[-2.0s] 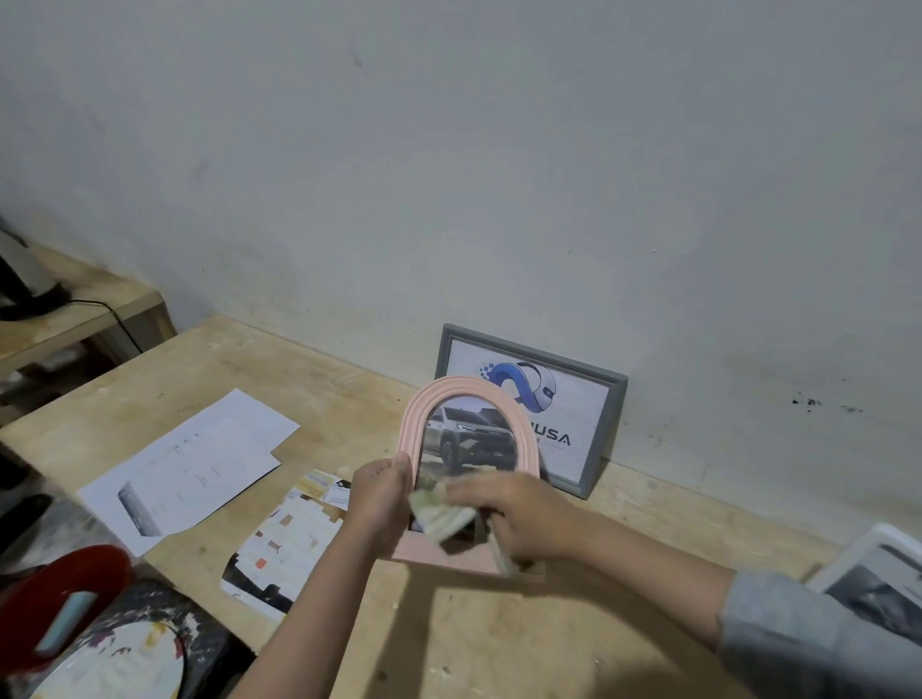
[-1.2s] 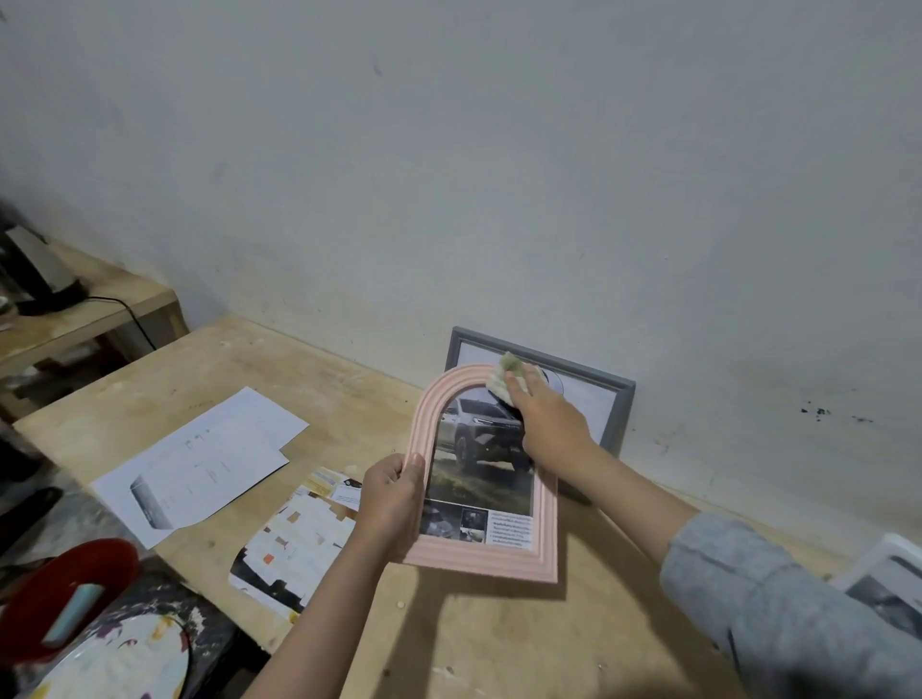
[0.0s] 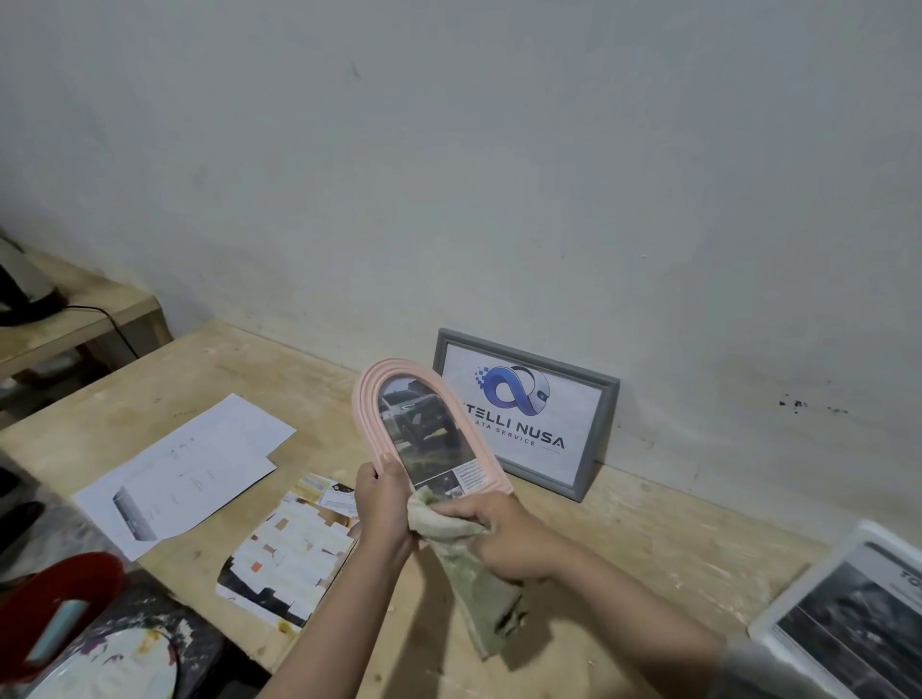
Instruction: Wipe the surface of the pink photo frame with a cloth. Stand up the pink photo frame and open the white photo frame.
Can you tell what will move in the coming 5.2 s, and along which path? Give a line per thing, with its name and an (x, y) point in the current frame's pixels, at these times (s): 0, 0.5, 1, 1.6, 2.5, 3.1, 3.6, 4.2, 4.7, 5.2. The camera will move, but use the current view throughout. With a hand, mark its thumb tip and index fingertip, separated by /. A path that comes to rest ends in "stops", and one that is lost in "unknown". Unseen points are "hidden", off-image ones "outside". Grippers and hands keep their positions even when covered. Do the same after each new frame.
pink arched photo frame: (429, 447) (491, 486) (473, 487) (365, 440) (194, 389) (257, 389) (453, 415) (692, 462) stops
pale green cloth: (464, 555) (462, 396) (414, 489) (344, 533) (350, 389) (348, 392) stops
white photo frame: (853, 620) (853, 620) (853, 620) (853, 620) (853, 620) (853, 620) (853, 620) (853, 620) (853, 620) outside
dark car advertisement print: (857, 625) (857, 625) (857, 625) (857, 625) (857, 625) (857, 625) (857, 625) (857, 625) (857, 625) outside
left hand: (385, 456)/(396, 474) (428, 459)/(423, 485) (393, 466)/(434, 471) (311, 457)/(317, 467) (139, 412)/(144, 414) (199, 399)/(208, 400) (391, 411)/(404, 392) (644, 463)/(627, 436) (655, 465)/(630, 441) (748, 548)/(729, 535)
right hand: (455, 551)/(419, 520) (483, 453)/(452, 388) (459, 534)/(403, 486) (390, 534)/(336, 529) (344, 399)/(336, 383) (316, 363)/(308, 368) (521, 418)/(527, 402) (763, 487)/(776, 469) (725, 479)/(787, 470) (832, 674)/(909, 685)

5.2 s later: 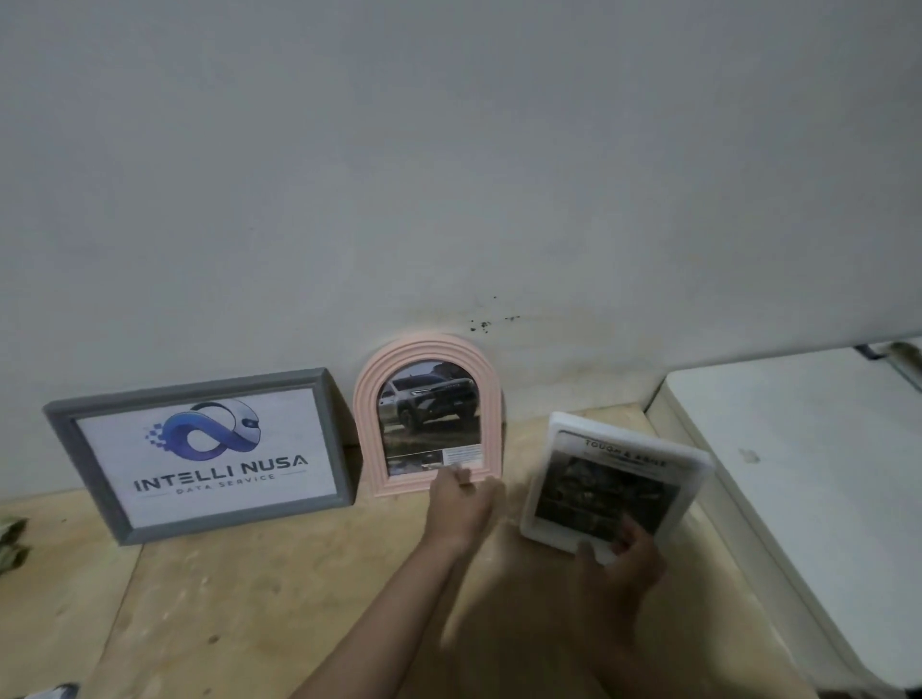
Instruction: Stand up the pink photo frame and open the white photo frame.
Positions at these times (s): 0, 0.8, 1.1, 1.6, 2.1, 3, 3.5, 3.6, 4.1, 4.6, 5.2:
white photo frame: (612, 490) (493, 519) (409, 586) outside outside outside outside outside outside outside outside
brown backing board with stand: hidden (492, 541) (388, 622) outside outside outside outside outside outside outside outside
dark car advertisement print: (609, 490) hidden hidden hidden hidden hidden hidden hidden hidden outside outside
left hand: (492, 479)/(478, 472) (422, 505)/(428, 493) (306, 610)/(326, 589) outside/(222, 670) outside/(241, 675) (241, 652)/(219, 680) (242, 654)/(232, 668) (240, 656)/(217, 683) (213, 655)/(218, 662) (224, 595)/(242, 598) (536, 656)/(524, 633)
right hand: (575, 547)/(618, 519) (522, 617)/(520, 594) (486, 611)/(518, 578) outside/(415, 685) outside/(396, 696) outside/(402, 689) outside/(411, 678) outside/(411, 675) outside/(417, 676) (363, 690)/(444, 622) (617, 671)/(686, 619)

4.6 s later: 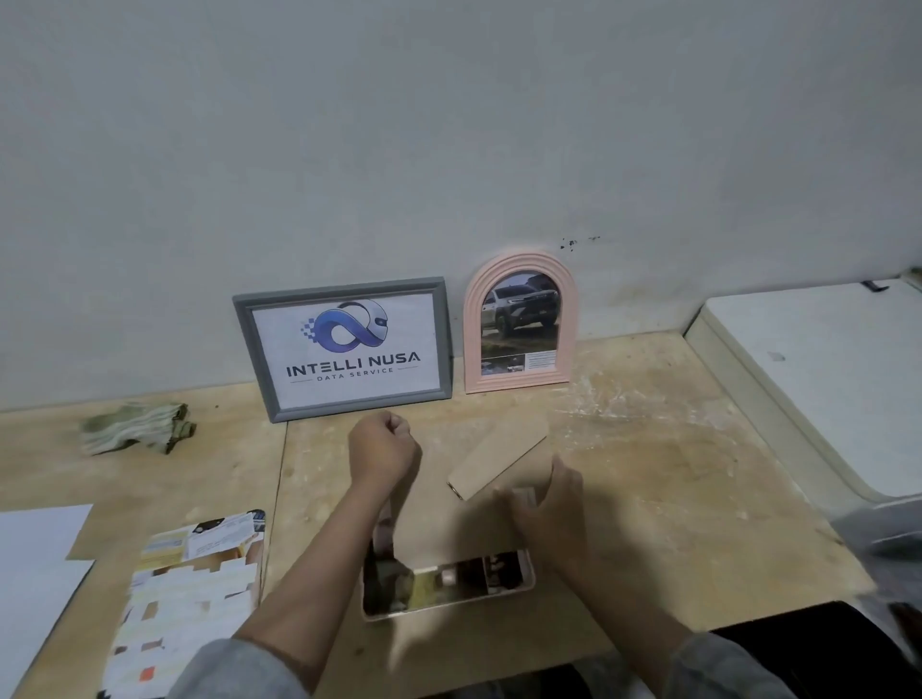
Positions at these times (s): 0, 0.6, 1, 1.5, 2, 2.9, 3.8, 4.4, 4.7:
brown backing board with stand: (468, 493) (675, 509) (679, 508) (660, 503) stops
dark car advertisement print: (444, 574) (444, 574) (444, 574) (451, 537) (445, 536) (418, 514) (42, 647) (4, 647) (1, 646)
car interior print with white patched back: (187, 605) (187, 605) (187, 605) (187, 605) (187, 605) (187, 605) (187, 605) (187, 605) (200, 619)
left hand: (395, 428)/(406, 432) (619, 482)/(606, 473) (613, 475)/(581, 453) (438, 519)/(432, 518) (398, 526)/(393, 516) (341, 517)/(332, 513) outside outside outside
right hand: (503, 490)/(554, 453) (679, 493)/(728, 462) (680, 497)/(713, 463) (514, 532)/(511, 505) (487, 566)/(494, 506) (448, 495)/(451, 485) (10, 569)/(26, 550) (67, 569)/(83, 542) (184, 555)/(183, 530)

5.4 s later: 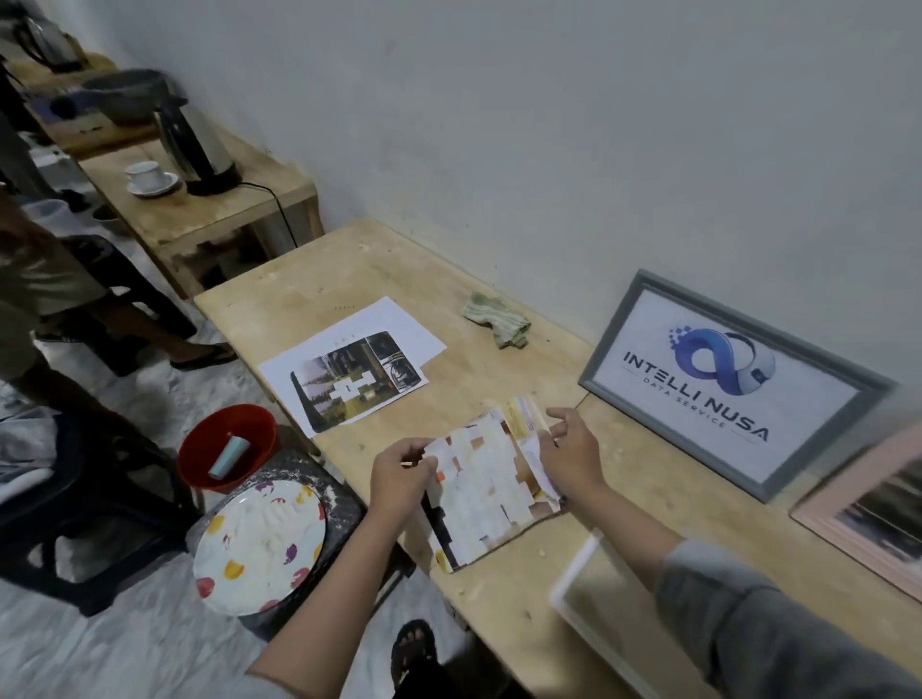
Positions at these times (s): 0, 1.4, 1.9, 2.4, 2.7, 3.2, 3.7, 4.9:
brown backing board with stand: outside outside outside outside outside outside outside (674, 612)
car interior print with white patched back: (487, 483) (655, 622) (653, 624) (660, 623) (649, 611) (649, 611) (649, 611) hidden
left hand: (432, 461)/(438, 450) (594, 630)/(647, 527) (602, 621)/(643, 529) (752, 656)/(734, 583) outside outside outside (614, 595)/(611, 549)
right hand: (540, 429)/(545, 413) (671, 665)/(740, 624) (662, 671)/(730, 631) outside/(799, 671) outside outside outside (696, 677)/(754, 667)

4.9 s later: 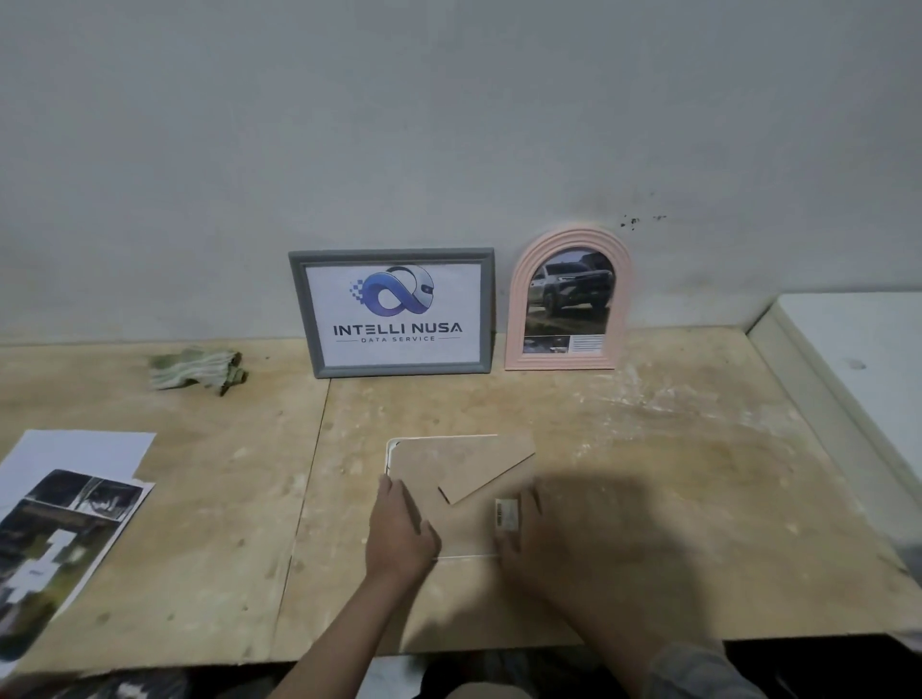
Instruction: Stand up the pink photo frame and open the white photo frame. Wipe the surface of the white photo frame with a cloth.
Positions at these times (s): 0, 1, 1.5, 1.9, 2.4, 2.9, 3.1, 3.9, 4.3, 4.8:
white photo frame: (461, 499) (461, 499) (461, 499) (461, 499) (461, 499) (461, 493) (469, 501) (442, 385) (359, 387) (153, 440)
car interior print with white patched back: hidden hidden hidden hidden hidden hidden hidden (432, 388) (358, 387) (166, 440)
left hand: (427, 520)/(408, 488) (433, 531)/(399, 472) (431, 540)/(403, 461) (427, 543)/(407, 457) (418, 551)/(418, 443) (428, 546)/(392, 469) (413, 493)/(401, 495) (342, 419)/(356, 435) (326, 471)/(333, 471) (88, 497)/(105, 491)
right hand: (500, 522)/(528, 482) (463, 539)/(506, 480) (461, 586)/(526, 530) (482, 592)/(521, 516) (484, 555)/(504, 483) (473, 545)/(518, 447) (487, 547)/(530, 437) (506, 387)/(506, 395) (427, 351)/(426, 373) (215, 391)/(211, 410)

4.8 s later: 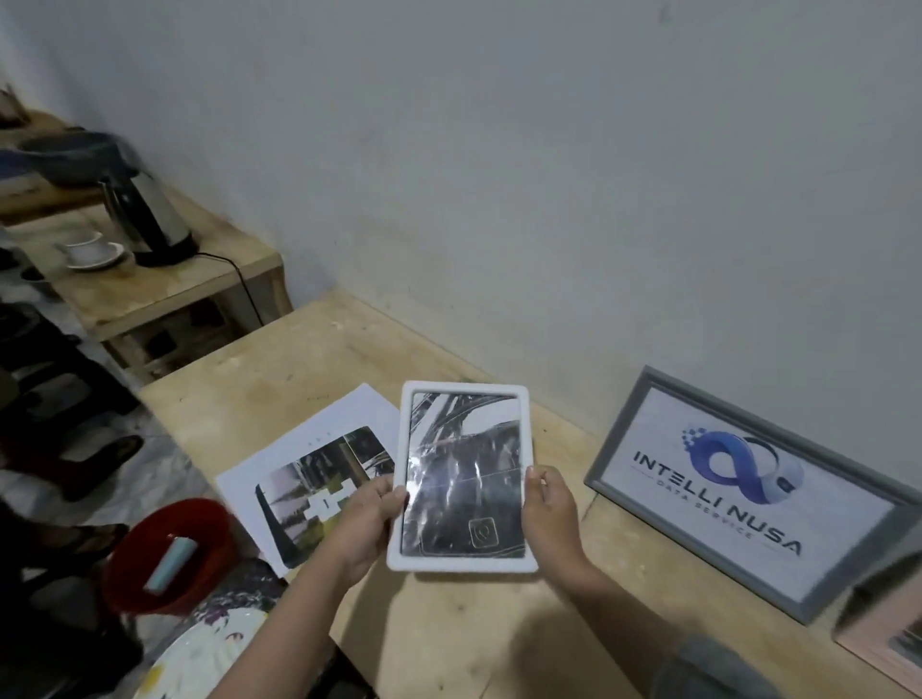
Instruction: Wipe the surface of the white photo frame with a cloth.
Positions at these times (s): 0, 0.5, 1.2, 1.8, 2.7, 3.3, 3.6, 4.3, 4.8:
pale green cloth: (484, 402) (474, 392) (457, 339) (610, 481) (707, 480) (674, 488) (619, 687) (617, 643) (650, 501)
white photo frame: (464, 477) (387, 422) (426, 402) (544, 456) (667, 580) (633, 578) (586, 575) (622, 596) (650, 621)
car interior print with white patched back: (464, 476) (386, 418) (425, 400) (547, 458) (675, 587) (639, 585) (593, 578) (629, 600) (658, 636)
left hand: (404, 495)/(416, 498) (328, 427)/(337, 441) (368, 404)/(379, 412) (475, 462)/(491, 478) (579, 580)/(606, 625) (542, 582)/(564, 631) (503, 589)/(521, 632) (538, 606)/(560, 636) (564, 633)/(586, 660)
right hand: (531, 468)/(516, 481) (473, 416)/(484, 387) (497, 363)/(468, 339) (669, 492)/(612, 451) (747, 569)/(680, 488) (734, 552)/(663, 475) outside outside/(585, 688) (678, 585)/(603, 515)

